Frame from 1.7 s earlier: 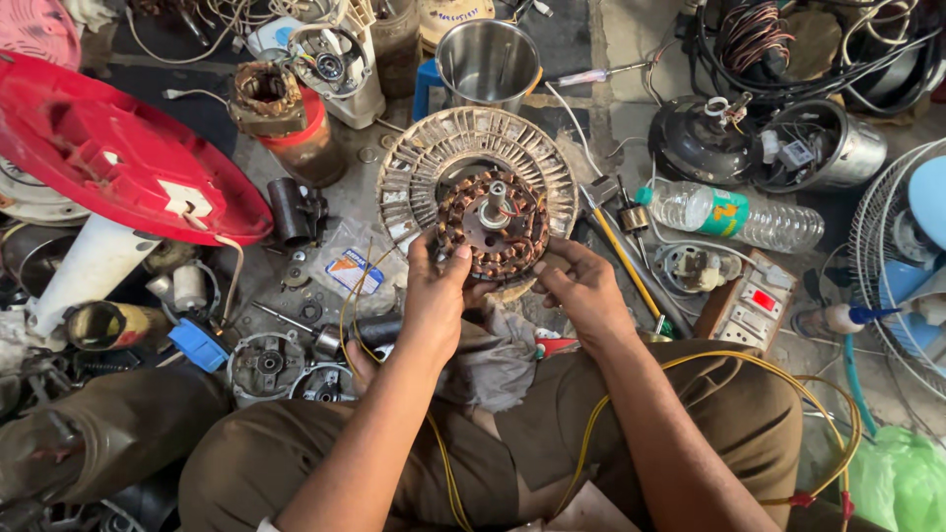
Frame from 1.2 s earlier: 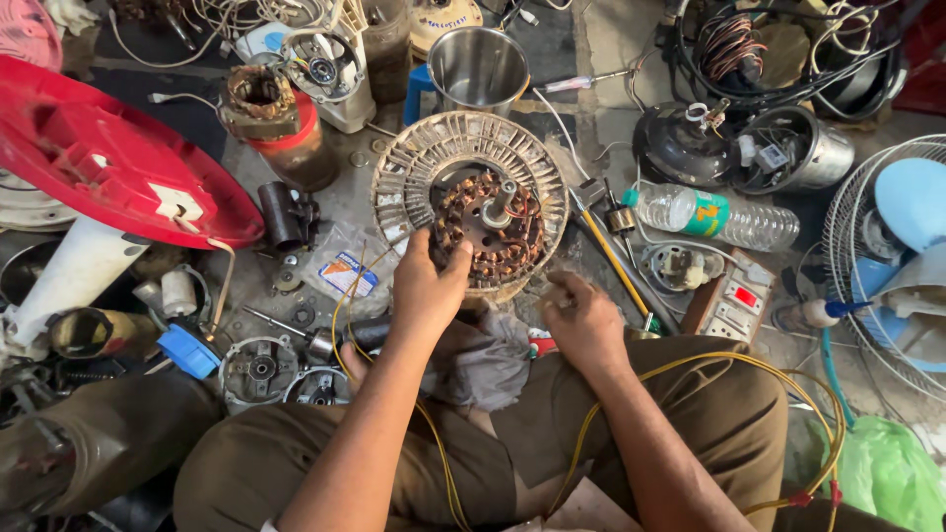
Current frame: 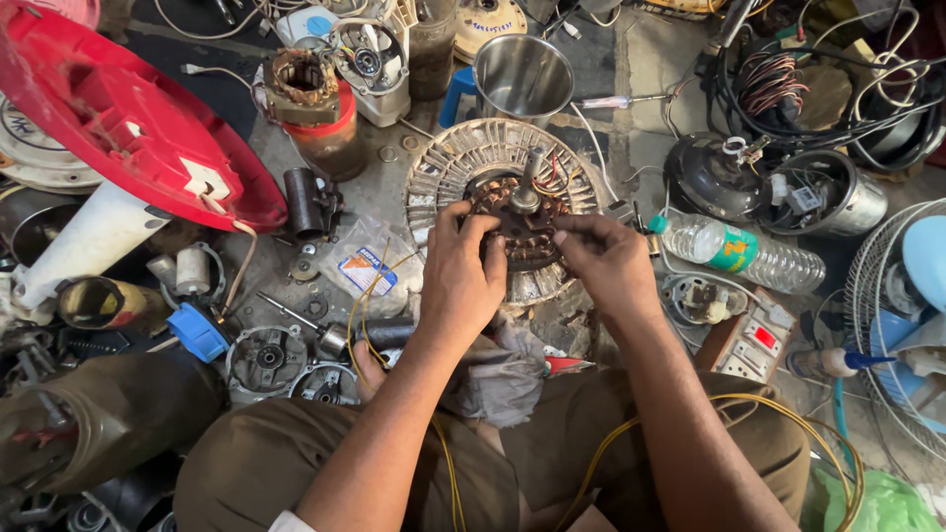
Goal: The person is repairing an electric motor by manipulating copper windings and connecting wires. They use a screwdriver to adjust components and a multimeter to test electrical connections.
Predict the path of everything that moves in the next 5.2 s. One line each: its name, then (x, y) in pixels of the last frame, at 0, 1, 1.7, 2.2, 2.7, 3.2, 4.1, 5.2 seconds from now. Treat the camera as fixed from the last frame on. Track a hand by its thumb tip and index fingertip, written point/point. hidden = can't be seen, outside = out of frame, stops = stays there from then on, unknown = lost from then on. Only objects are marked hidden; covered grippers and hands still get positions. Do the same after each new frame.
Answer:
left hand: (499, 243)/(491, 219) (528, 229)/(523, 215) (506, 229)/(507, 214) (527, 195)/(533, 164) (544, 222)/(544, 205) (550, 228)/(547, 221) (542, 231)/(546, 220) (542, 227)/(545, 218)
right hand: (559, 239)/(558, 227) (559, 233)/(562, 218) (581, 235)/(587, 229) (575, 235)/(572, 224) (565, 227)/(566, 222) (568, 228)/(570, 223) stops

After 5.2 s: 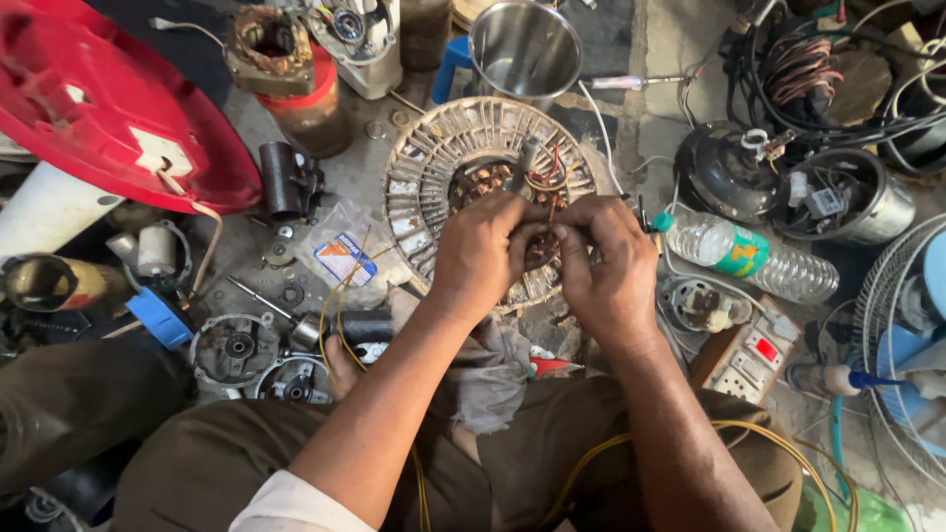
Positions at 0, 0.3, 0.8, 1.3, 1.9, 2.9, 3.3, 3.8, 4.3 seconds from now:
grey cloth rag: (486, 378) (486, 378) (486, 378) (486, 378) (479, 377) (439, 414) stops
left hand: (532, 226)/(536, 217) (535, 226)/(536, 217) (534, 228)/(547, 214) (549, 231)/(554, 207) (507, 195)/(504, 188) (495, 193)/(490, 186) stops
right hand: (566, 227)/(570, 222) (566, 224)/(567, 218) (575, 223)/(578, 219) (592, 219)/(593, 211) (471, 448)/(479, 409) (423, 466)/(417, 441) (529, 291)/(558, 242) (549, 240)/(562, 229) (553, 239)/(562, 229)

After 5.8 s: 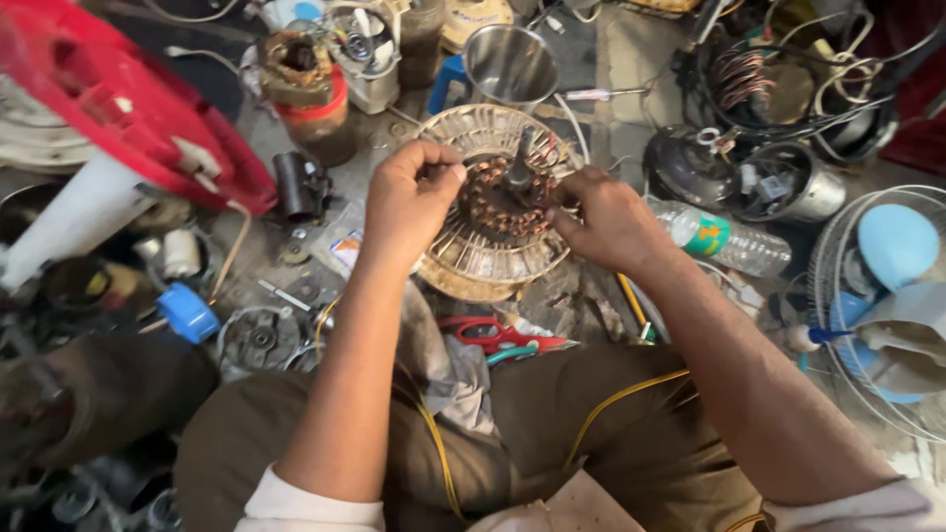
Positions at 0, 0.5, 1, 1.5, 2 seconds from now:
yellow test lead wires: (438, 443) (431, 425) (425, 425) (418, 401) (424, 406)
left hand: (461, 171)/(457, 165) (343, 273)/(318, 261) (370, 251)/(354, 240) (307, 229)/(303, 239) (300, 225)/(301, 245)
right hand: (553, 213)/(559, 201) (545, 197)/(550, 189) outside (814, 514)/(849, 494) (714, 392)/(713, 378)

